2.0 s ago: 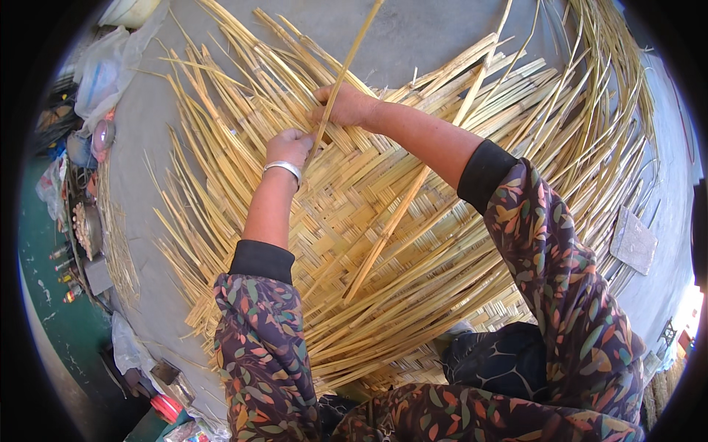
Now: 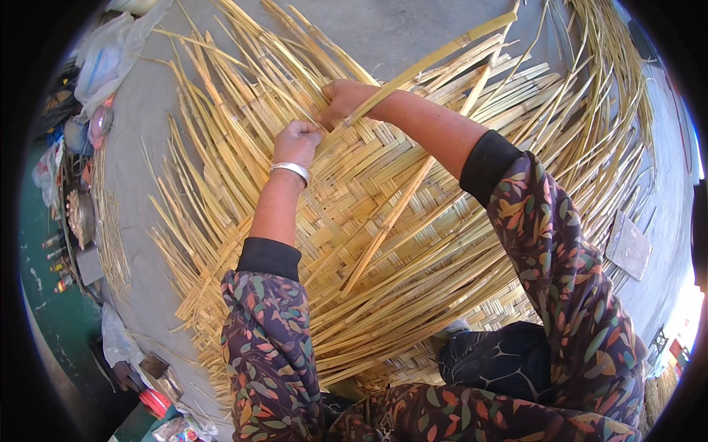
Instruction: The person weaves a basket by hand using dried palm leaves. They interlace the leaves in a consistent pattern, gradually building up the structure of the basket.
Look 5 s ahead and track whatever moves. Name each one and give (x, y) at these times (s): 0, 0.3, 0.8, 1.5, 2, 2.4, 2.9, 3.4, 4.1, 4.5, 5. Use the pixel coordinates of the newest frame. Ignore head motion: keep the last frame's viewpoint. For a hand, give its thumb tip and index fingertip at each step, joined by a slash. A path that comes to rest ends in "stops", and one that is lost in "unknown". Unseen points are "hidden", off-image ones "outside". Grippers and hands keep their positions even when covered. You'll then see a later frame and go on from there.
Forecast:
wide dried palm strip: (398, 82) (406, 90) (416, 97) (412, 97) (414, 98) (412, 97) (409, 95) (411, 96) (397, 75) (394, 78) (398, 86)
bunch of dried palm strips: (274, 53) (262, 54) (244, 59) (247, 52) (247, 52) (249, 51) (249, 50) (249, 50) (270, 50) (272, 49) (287, 47)
left hand: (320, 132)/(318, 130) (317, 129)/(316, 128) (311, 129)/(317, 124) (317, 125)/(317, 124) (312, 119)/(313, 116) (319, 121)/(317, 115) (314, 122)/(316, 119) (313, 115)/(311, 115) (277, 89)/(282, 88) (295, 89)/(294, 95) (319, 110)/(316, 112)
right hand: (321, 123)/(325, 114) (328, 134)/(332, 117) (320, 140)/(334, 123) (325, 134)/(334, 121) (327, 132)/(333, 122) (327, 131)/(334, 122) (327, 131)/(335, 122) (328, 130)/(335, 122) (320, 128)/(326, 123) (324, 123)/(326, 122) (328, 117)/(335, 115)

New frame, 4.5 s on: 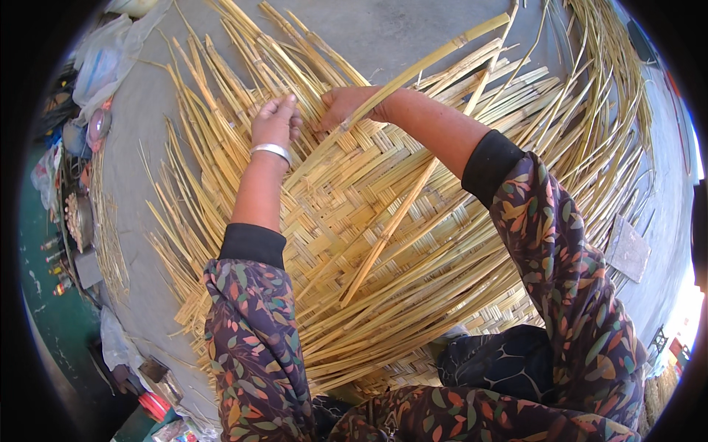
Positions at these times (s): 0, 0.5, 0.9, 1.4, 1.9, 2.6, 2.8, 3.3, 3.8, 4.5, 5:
wide dried palm strip: (393, 85) (397, 92) (406, 97) (415, 105) (418, 108) (398, 95) (398, 96) (406, 97) (402, 103) stops
bunch of dried palm strips: (271, 55) (284, 53) (285, 53) (290, 56) (289, 55) (275, 62) (276, 60) (251, 50) (246, 46) (247, 46) (256, 48)
left hand: (294, 95)/(293, 102) (318, 117)/(315, 119) (317, 126)/(314, 129) (328, 129)/(318, 132) (330, 127)/(319, 131) (316, 123)/(308, 127) (308, 111)/(295, 119) (308, 114)/(294, 122) (289, 95)/(273, 107) (263, 84)/(244, 101) (318, 159)/(312, 155)
right hand: (322, 130)/(325, 129) (327, 124)/(333, 122) (326, 124)/(332, 117) (327, 122)/(333, 113) (325, 124)/(334, 115) (326, 132)/(327, 126) (324, 134)/(330, 128) (321, 137)/(332, 133) (319, 136)/(334, 131) (321, 141)/(328, 129) (320, 137)/(328, 123)

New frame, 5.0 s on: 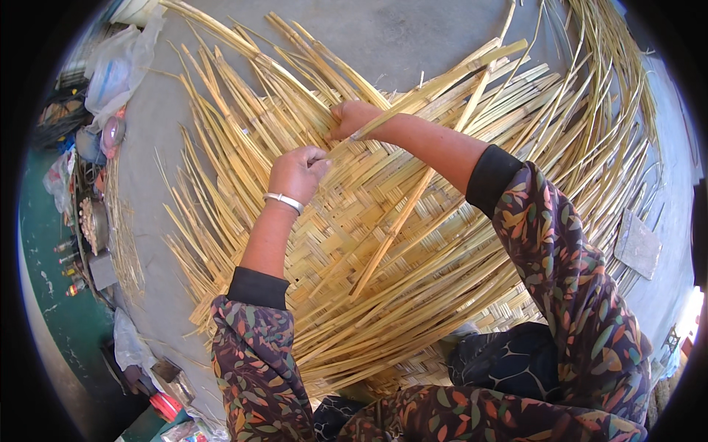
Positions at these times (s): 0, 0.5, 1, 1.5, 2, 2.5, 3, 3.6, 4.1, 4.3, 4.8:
wide dried palm strip: (404, 103) (241, 132) (366, 77) (391, 103) (386, 74) (330, 74) (320, 75) (316, 71) (340, 56) (389, 52) (420, 77)
bunch of dried palm strips: (263, 60) (266, 62) (280, 59) (300, 72) stops
left hand: (327, 162)/(322, 159) (288, 148)/(288, 152) (322, 143)/(319, 142) (342, 134)/(335, 125) (367, 114)/(355, 123) (349, 109)/(336, 107) (348, 110)/(332, 105) (348, 113)/(336, 112) (353, 116)/(345, 115) (364, 120)/(360, 117) (363, 133)/(358, 122)
right hand: (329, 142)/(337, 128) (328, 138)/(336, 126) (338, 105)/(335, 101) (398, 97)/(391, 95) (386, 98)/(378, 95) (359, 101)/(365, 100) (362, 102)/(360, 99) (361, 102)/(360, 94) (349, 95)/(344, 91) (339, 78)/(332, 78) (366, 87)/(359, 81)

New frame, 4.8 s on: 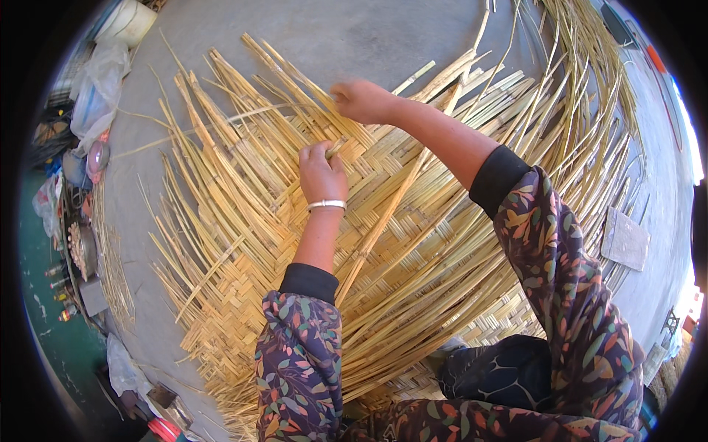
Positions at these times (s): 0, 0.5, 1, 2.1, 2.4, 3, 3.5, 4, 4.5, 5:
wide dried palm strip: (389, 96) (383, 117) (389, 111) (393, 122) stops
left hand: (336, 156)/(331, 145) (349, 173)/(330, 152) (347, 170)/(317, 150) (337, 173)/(309, 155) (347, 168)/(314, 153) (359, 165)/(317, 148) (354, 172)/(314, 151) (369, 165)/(312, 148) (363, 169)/(310, 149) (328, 186)/(289, 160)
right hand: (337, 109)/(330, 103) (370, 109)/(376, 106) (368, 105)/(376, 101) (371, 162)/(358, 158) (375, 158)/(362, 156) (375, 154)/(360, 155) (380, 155)/(370, 152) (385, 154)/(375, 152) (388, 156)/(379, 156) (385, 160)/(374, 160)

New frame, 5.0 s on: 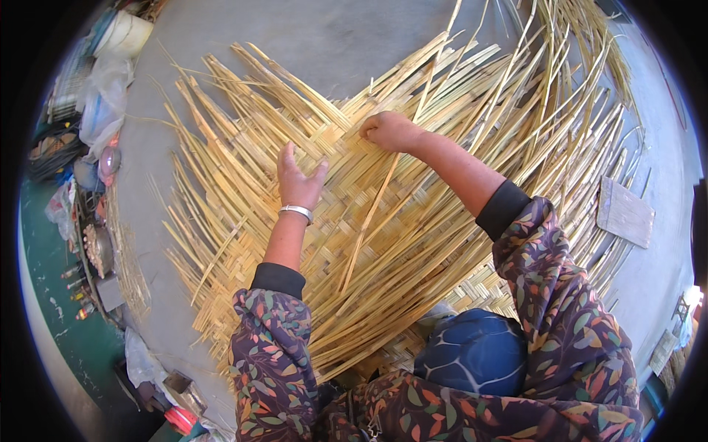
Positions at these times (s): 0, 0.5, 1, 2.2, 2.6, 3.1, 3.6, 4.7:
narrow dried palm strip: (219, 253) (219, 253) (219, 253) (222, 250) (221, 264) (218, 260) (192, 221) (196, 166)
left hand: (323, 163)/(288, 143) (180, 229)/(166, 210) (226, 347)/(214, 332) (223, 256)/(227, 246) (227, 245)/(230, 241) (222, 250)/(227, 243) (237, 213)/(236, 206) (236, 206)/(240, 201)
right hand: (372, 136)/(363, 137) (318, 163)/(302, 149) (325, 182)/(323, 169) (342, 204)/(339, 192) (260, 210)/(257, 198) (258, 214)/(264, 208) (246, 214)/(251, 208) (250, 201)/(255, 197)

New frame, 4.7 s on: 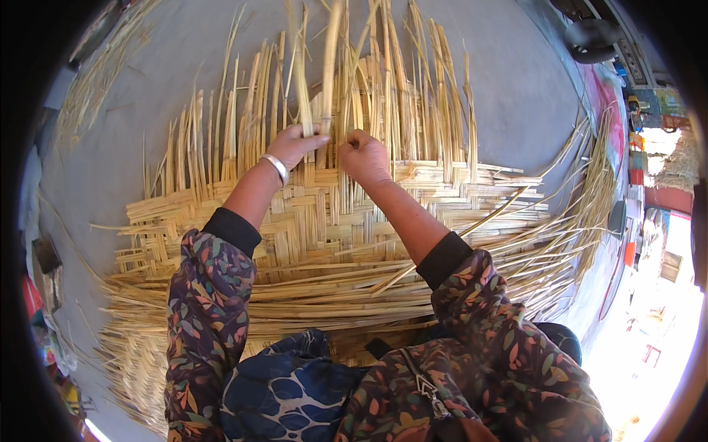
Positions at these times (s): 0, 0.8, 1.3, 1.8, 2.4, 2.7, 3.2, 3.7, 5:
narrow dried palm strip: (350, 61) (239, 179) (217, 177) (213, 147) (248, 91) (277, 77) (286, 76) (282, 76) (271, 69)
left hand: (326, 137)/(323, 134) (274, 171)/(275, 164) (226, 178)/(227, 173) (237, 158)/(243, 153) (265, 146)/(250, 150) (271, 151)/(265, 147) (273, 153)/(270, 147) (273, 160)/(272, 153) (272, 154)/(266, 140)
right hand: (340, 146)/(343, 147) (337, 166)/(333, 163) (294, 175)/(294, 170) (280, 170)/(289, 166) (288, 159)/(294, 160) (289, 159)/(297, 161) (291, 160)/(297, 161) (291, 158)/(298, 159) (286, 163)/(284, 160)

